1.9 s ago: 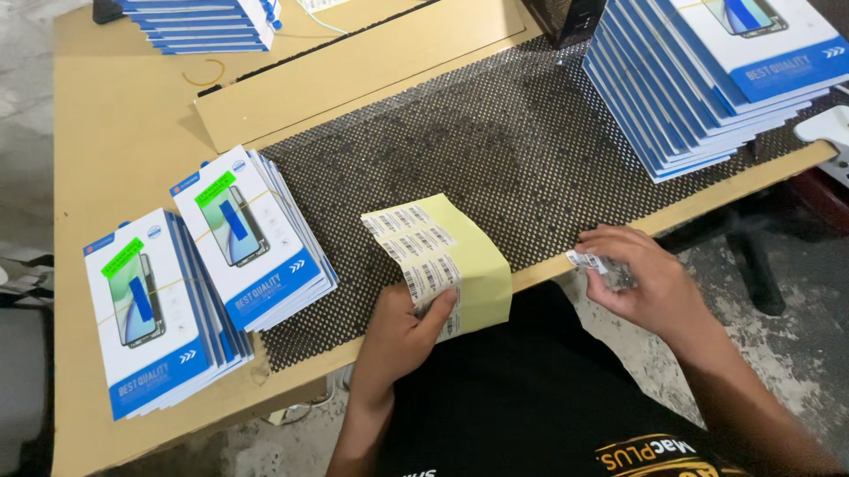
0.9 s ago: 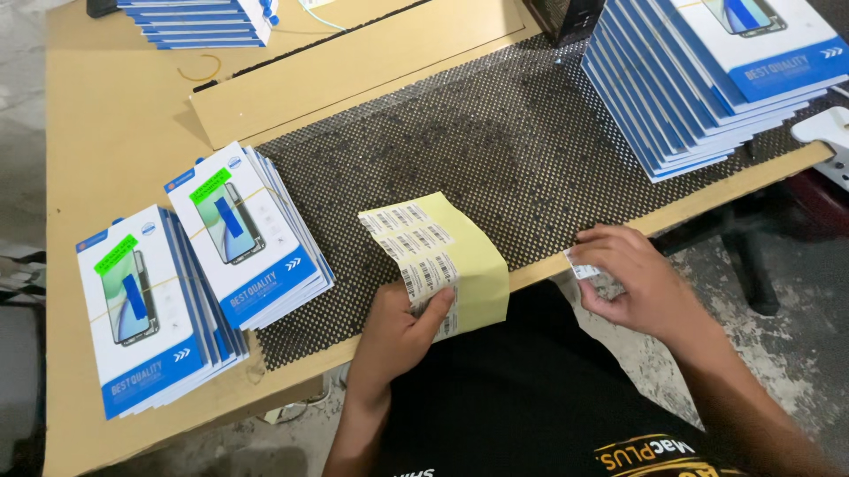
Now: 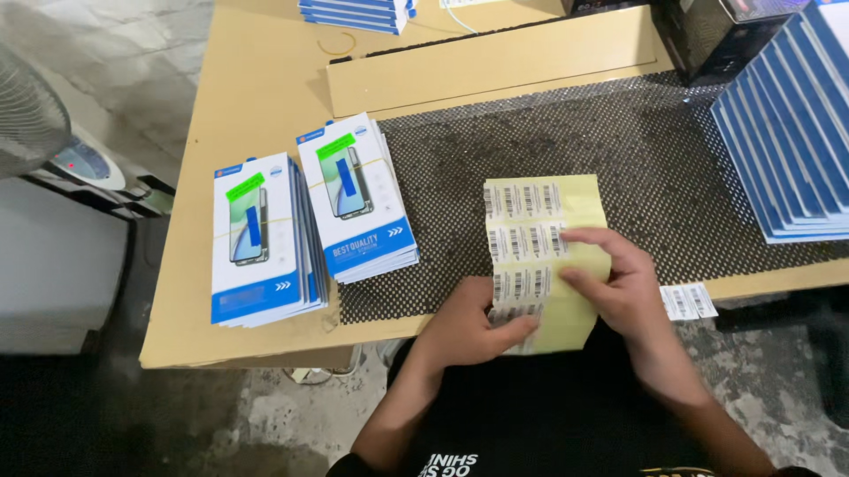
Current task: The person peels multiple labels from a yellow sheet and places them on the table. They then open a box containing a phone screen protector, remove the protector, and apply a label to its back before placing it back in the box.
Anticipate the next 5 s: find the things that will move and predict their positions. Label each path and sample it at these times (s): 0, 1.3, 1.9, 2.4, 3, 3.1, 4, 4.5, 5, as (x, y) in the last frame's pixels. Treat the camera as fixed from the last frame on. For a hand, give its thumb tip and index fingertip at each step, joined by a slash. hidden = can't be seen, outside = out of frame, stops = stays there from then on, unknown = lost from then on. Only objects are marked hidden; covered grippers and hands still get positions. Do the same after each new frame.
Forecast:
yellow label sheet: (547, 262) (531, 288) (529, 296) (526, 301) (529, 300) (530, 299) (536, 279) stops
left hand: (537, 313)/(539, 297) (553, 301)/(552, 303) (552, 300)/(551, 300) (552, 299)/(552, 299) (550, 296)/(550, 294) (548, 294)/(550, 293) (541, 281)/(548, 271) (537, 278)/(545, 265) (540, 284)/(547, 276)
right hand: (559, 272)/(565, 226) (542, 281)/(537, 260) (536, 290)/(529, 269) (536, 292)/(531, 275) (543, 285)/(539, 275) (544, 284)/(538, 276) (544, 282)/(546, 266) (554, 265)/(557, 260) (556, 268)/(561, 264)

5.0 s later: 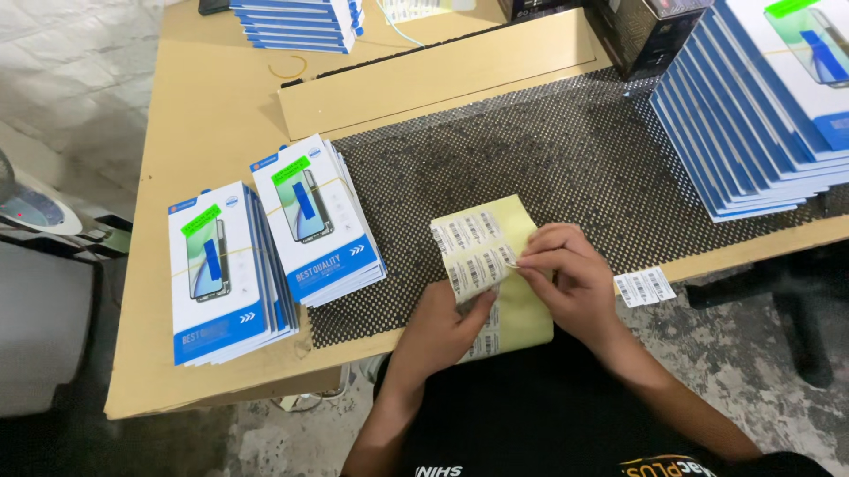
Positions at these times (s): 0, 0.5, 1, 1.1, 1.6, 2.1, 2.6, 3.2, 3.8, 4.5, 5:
yellow label sheet: (495, 274) (495, 278) (499, 278) (501, 277) (497, 280) (497, 284) (494, 300) (495, 303) (504, 312) (488, 284) (489, 284)
white barcode label: (509, 260) (619, 280) (625, 293) stops
white barcode label: hidden hidden hidden hidden hidden (494, 219) (498, 237) (489, 245) (514, 260) (616, 295) (613, 296)
left hand: (497, 284)/(506, 276) (505, 288)/(511, 297) (511, 292)/(514, 298) (511, 292)/(516, 296) (508, 287)/(510, 286) (484, 302)/(477, 258) (482, 314)/(489, 269) (469, 300)/(468, 256) (477, 310)/(483, 269) (466, 298)/(452, 244) (466, 298)/(453, 241)
right hand: (515, 267)/(518, 262) (618, 291)/(626, 281) (618, 298)/(615, 282) (619, 298)/(617, 282) (614, 303)/(612, 289) (629, 330)/(618, 306) (499, 264)/(494, 229) (492, 258)/(489, 243) (520, 267)/(526, 266) (601, 300)/(598, 282) (598, 303)/(597, 285)

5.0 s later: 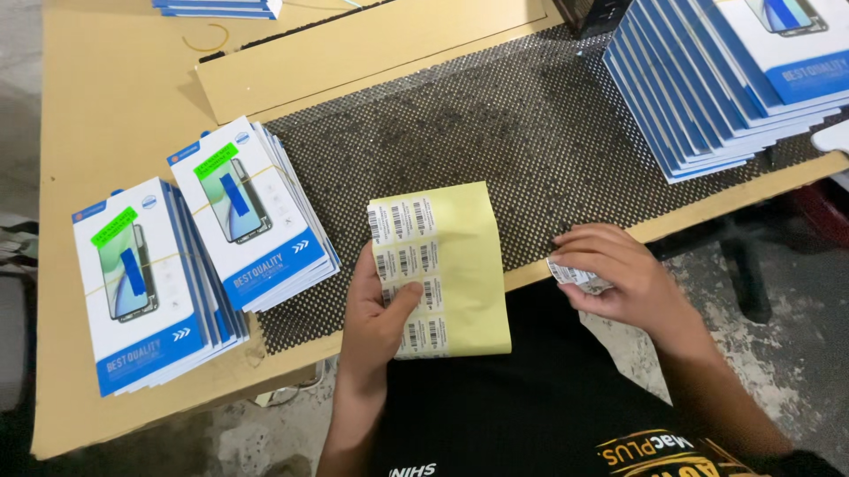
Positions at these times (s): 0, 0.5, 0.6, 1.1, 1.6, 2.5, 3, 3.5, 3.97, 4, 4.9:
yellow label sheet: (442, 272) (442, 272) (442, 272) (427, 264) (419, 242) (444, 208) (436, 201) (435, 206) (434, 207) (435, 207) (448, 208)
white barcode label: hidden hidden hidden hidden (444, 327) (446, 256) (450, 261) (450, 265) (452, 265) (453, 265) (552, 274)
left hand: (418, 289)/(400, 229) (417, 285)/(403, 227) (418, 284)/(403, 226) (405, 281)/(377, 220) (379, 256)/(354, 212) (440, 274)/(394, 204) (452, 285)/(392, 205) (459, 283)/(429, 206) (451, 281)/(427, 206) (451, 281)/(427, 206) (458, 281)/(432, 226)
right hand: (554, 280)/(551, 262) (556, 284)/(551, 266) (558, 287)/(551, 271) (549, 332)/(553, 312) (477, 310)/(481, 223) (455, 289)/(448, 259) (460, 278)/(456, 271) (465, 281)/(454, 272) (468, 274)/(466, 271) (469, 272)/(468, 269) (550, 281)/(543, 259)

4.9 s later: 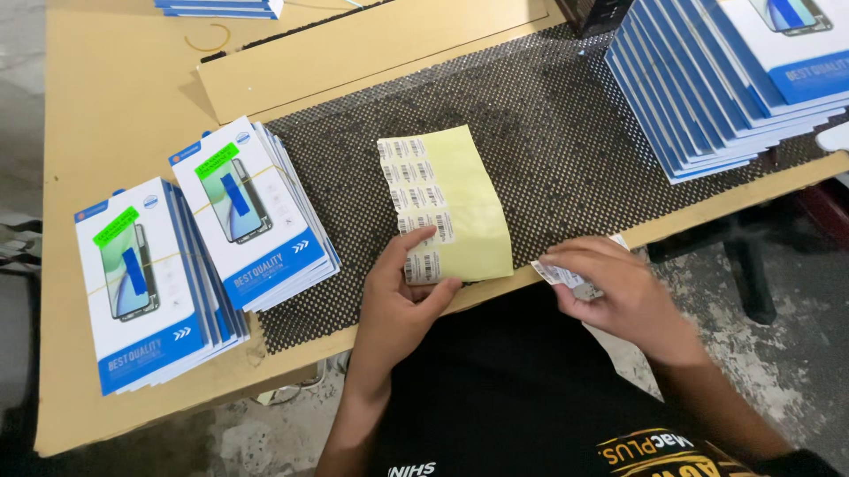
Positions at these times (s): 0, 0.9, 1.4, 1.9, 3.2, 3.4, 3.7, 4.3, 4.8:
yellow label sheet: (448, 208) (454, 209) (460, 222) (441, 217) (456, 221) (451, 219) (435, 216) stops
white barcode label: hidden hidden hidden hidden (469, 243) (502, 246) (541, 278) (534, 284) (529, 286)
left hand: (458, 281)/(432, 226) (442, 264)/(445, 227) (433, 277)/(417, 219) (443, 283)/(403, 211) (441, 281)/(452, 227) (440, 279)/(440, 222) (433, 278)/(410, 213) stops
right hand: (550, 282)/(543, 259) (553, 292)/(541, 271) (525, 283)/(527, 249) (455, 272)/(453, 259) (479, 255)/(477, 251) (510, 253)/(511, 251) (539, 286)/(533, 267) (530, 300)/(522, 275) (527, 307)/(518, 285)

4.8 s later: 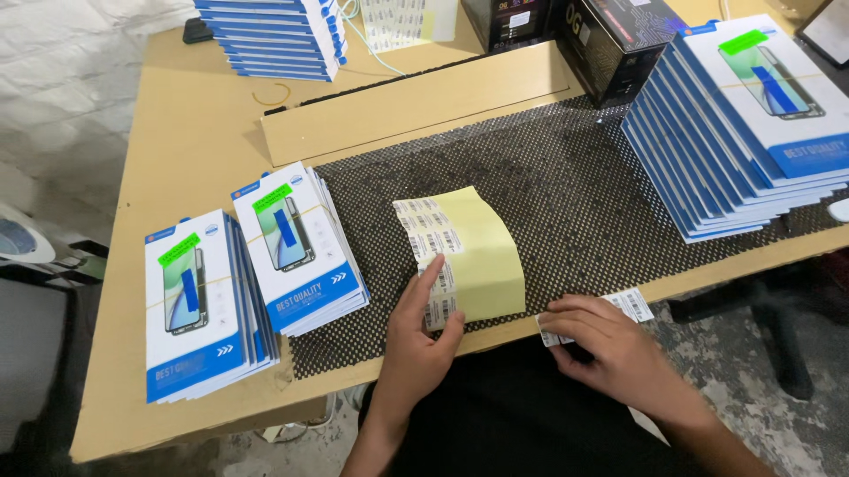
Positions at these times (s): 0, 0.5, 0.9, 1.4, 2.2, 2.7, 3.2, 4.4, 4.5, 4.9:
yellow label sheet: (466, 257) (467, 261) (468, 258) (470, 255) (471, 256) (469, 257) (467, 258) (481, 294) (481, 299) (470, 300)
left hand: (459, 311)/(444, 253) (450, 304)/(442, 258) (453, 302)/(445, 256) (460, 303)/(448, 256) (462, 303)/(451, 255) (460, 306)/(449, 257) (459, 305)/(448, 258) (470, 318)/(467, 282) stops
right hand: (548, 351)/(540, 328) (547, 381)/(545, 361) (563, 347)/(548, 313) (549, 345)/(558, 337) (550, 345)/(548, 313) (552, 345)/(549, 315) (552, 341)/(549, 313) (475, 309)/(471, 287) (470, 317)/(472, 288) (481, 310)/(474, 304)

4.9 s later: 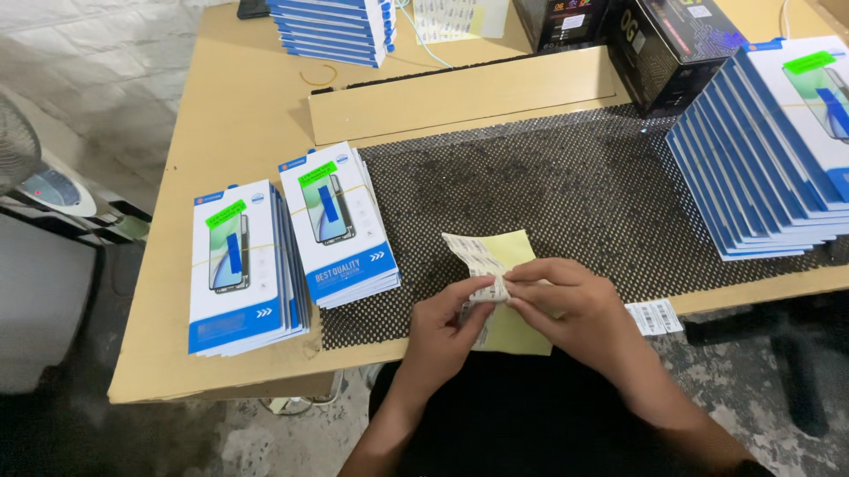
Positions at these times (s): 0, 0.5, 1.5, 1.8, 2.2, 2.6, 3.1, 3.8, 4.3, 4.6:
yellow label sheet: (501, 291) (505, 288) (485, 260) (487, 260) (489, 261) (491, 262) (497, 285) (509, 282) (507, 313) (506, 312)
white barcode label: (500, 288) (505, 288) (565, 322) (563, 325) (563, 325) (561, 327) (561, 336) hidden hidden hidden
white barcode label: hidden hidden hidden hidden hidden hidden hidden (500, 261) (499, 284) (502, 284)
left hand: (495, 302)/(496, 273) (494, 305)/(501, 275) (451, 293)/(432, 254) (452, 293)/(431, 252) (452, 296)/(429, 256) (452, 299)/(435, 258) (457, 283)/(449, 274) (480, 302)/(478, 275) (485, 299)/(493, 267) (484, 302)/(500, 272)
right hand: (511, 302)/(505, 296) (520, 303)/(515, 297) (572, 336)/(557, 302) (564, 340)/(553, 300) (562, 338)/(555, 300) (558, 345)/(552, 309) (552, 389)/(557, 364) (537, 295)/(540, 261) (505, 293)/(505, 289) (512, 296)/(507, 292)

